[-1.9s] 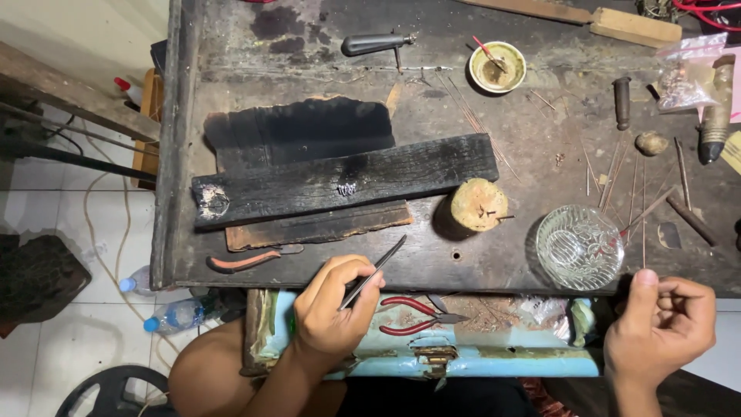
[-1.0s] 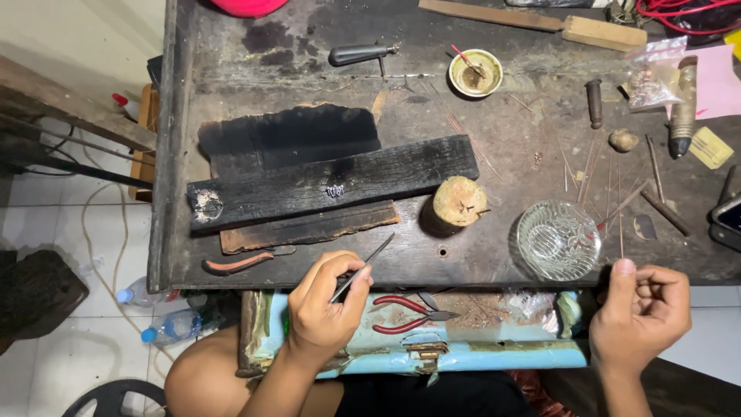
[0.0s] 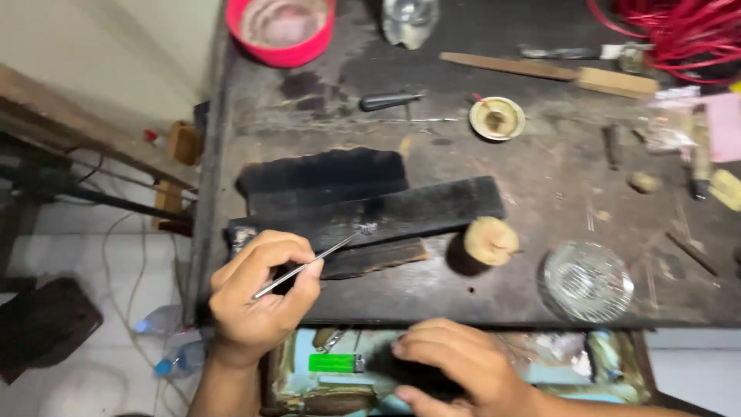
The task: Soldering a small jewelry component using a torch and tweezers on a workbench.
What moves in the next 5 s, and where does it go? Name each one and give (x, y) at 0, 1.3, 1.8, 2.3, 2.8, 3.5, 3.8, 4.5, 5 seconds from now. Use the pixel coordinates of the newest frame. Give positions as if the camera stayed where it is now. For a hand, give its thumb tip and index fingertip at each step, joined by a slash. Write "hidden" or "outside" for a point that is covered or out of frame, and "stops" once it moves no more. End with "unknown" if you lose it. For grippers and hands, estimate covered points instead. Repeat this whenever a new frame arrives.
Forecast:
metal tweezers: (308, 263) (329, 265) (329, 261) (329, 259) (329, 259) (328, 260) (336, 315) (364, 294) (364, 294)
left hand: (317, 258)/(307, 262) (324, 249)/(326, 248) (321, 245)/(323, 244) (322, 244)/(324, 243) (321, 245)/(323, 243) (321, 245)/(321, 243) (352, 291)/(349, 290) (127, 219)/(126, 209) (99, 317)/(117, 307)
right hand: (402, 388)/(404, 351) (325, 326)/(336, 267) (327, 328)/(337, 264) (328, 328)/(338, 263) (326, 327)/(338, 263) (326, 327)/(338, 265) (333, 359)/(357, 353) outside outside

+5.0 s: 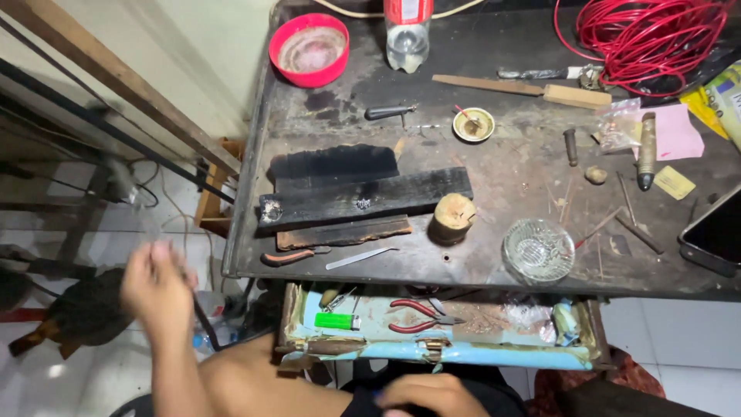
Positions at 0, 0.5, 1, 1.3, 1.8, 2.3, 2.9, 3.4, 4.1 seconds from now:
metal tweezers: (359, 257) (359, 257) (359, 257) (359, 257) (359, 257) (359, 257) (359, 257) (387, 279) (427, 228)
gas soldering torch: (148, 229) (225, 372) (403, 305) (421, 305) (414, 321) (378, 310) (339, 300) (346, 294) (347, 289)
green lighter: (337, 321) (337, 321) (337, 321) (347, 314) (396, 266) (331, 310) (339, 317) stops
left hand: (168, 250)/(180, 247) (283, 387)/(288, 374) (338, 326)/(333, 325) (342, 318)/(337, 317) (382, 255)/(397, 286) (349, 350)/(342, 324) (342, 356)/(335, 338) (348, 347)/(346, 334) (348, 340)/(342, 330)
right hand: outside/(382, 402) (327, 409)/(315, 391) (399, 371)/(384, 362) (423, 382)/(435, 329) (410, 403)/(422, 351) (375, 393)/(384, 330) (344, 313)/(343, 263) (373, 303)/(377, 295) (417, 250)/(426, 236)

